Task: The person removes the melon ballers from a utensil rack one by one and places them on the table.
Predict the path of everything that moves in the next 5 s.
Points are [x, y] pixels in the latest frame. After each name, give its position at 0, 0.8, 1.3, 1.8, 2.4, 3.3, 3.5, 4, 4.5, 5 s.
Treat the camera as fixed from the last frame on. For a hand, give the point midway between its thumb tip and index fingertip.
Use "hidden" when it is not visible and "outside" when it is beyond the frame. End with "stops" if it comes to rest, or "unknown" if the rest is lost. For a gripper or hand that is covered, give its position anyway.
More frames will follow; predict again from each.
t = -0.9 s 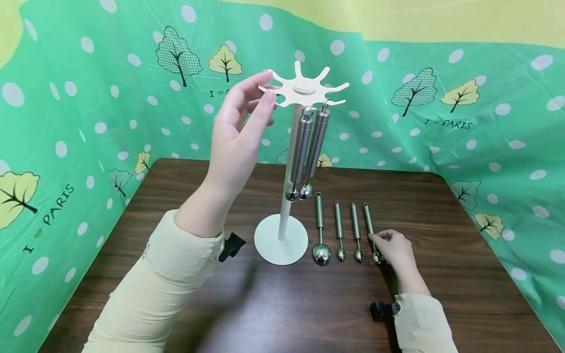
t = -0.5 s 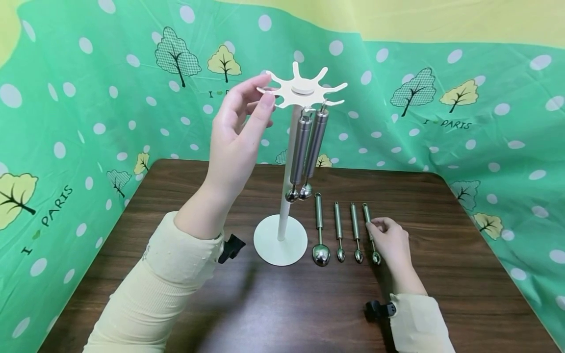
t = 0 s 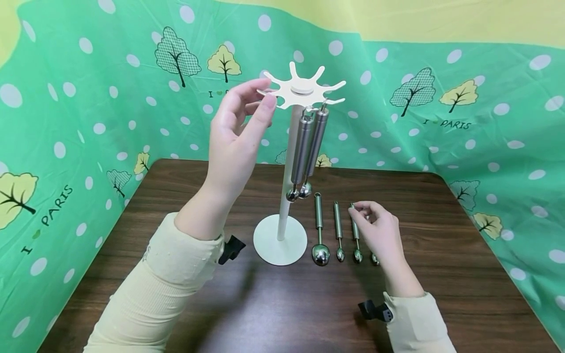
steel melon baller with round scoop: [314, 152] [314, 152] [314, 152] [314, 156] [347, 152] [384, 191] [387, 196] [393, 203] [395, 213] [396, 219]
left hand: [277, 91] [276, 91] [278, 91] [280, 92] [280, 94] [280, 98] [279, 97] [281, 100] stops
right hand: [362, 208] [345, 178] [327, 165] [319, 169] [343, 171] [386, 202] [391, 206] [398, 214] [401, 222] [405, 225]

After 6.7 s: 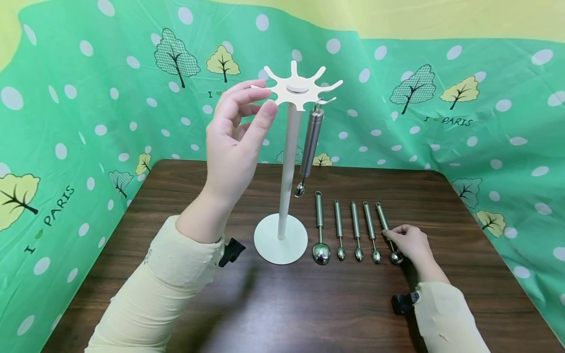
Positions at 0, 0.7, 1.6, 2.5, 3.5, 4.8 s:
steel melon baller with small scoop: [310, 150] [310, 150] [310, 150] [310, 150] [315, 156] [359, 164]
left hand: [278, 100] [278, 100] [277, 99] [275, 99] [270, 94] [271, 83]
right hand: [399, 235] [400, 221] [358, 191] [328, 181] [320, 183] [355, 192]

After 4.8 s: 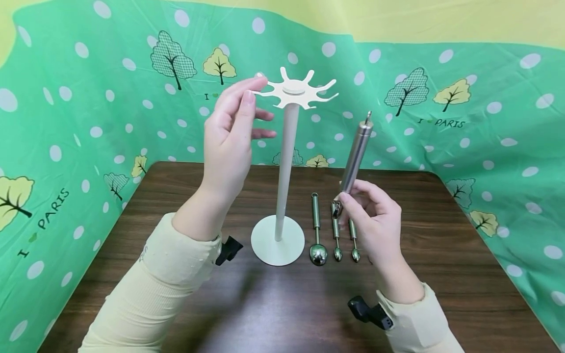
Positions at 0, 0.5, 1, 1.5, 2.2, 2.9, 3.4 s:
steel melon baller with small scoop: [354, 165] [381, 177] [398, 187] [407, 193] [416, 206] [412, 226] [406, 236]
right hand: [351, 192] [377, 198] [394, 206] [408, 211] [421, 219] [422, 235] [419, 244]

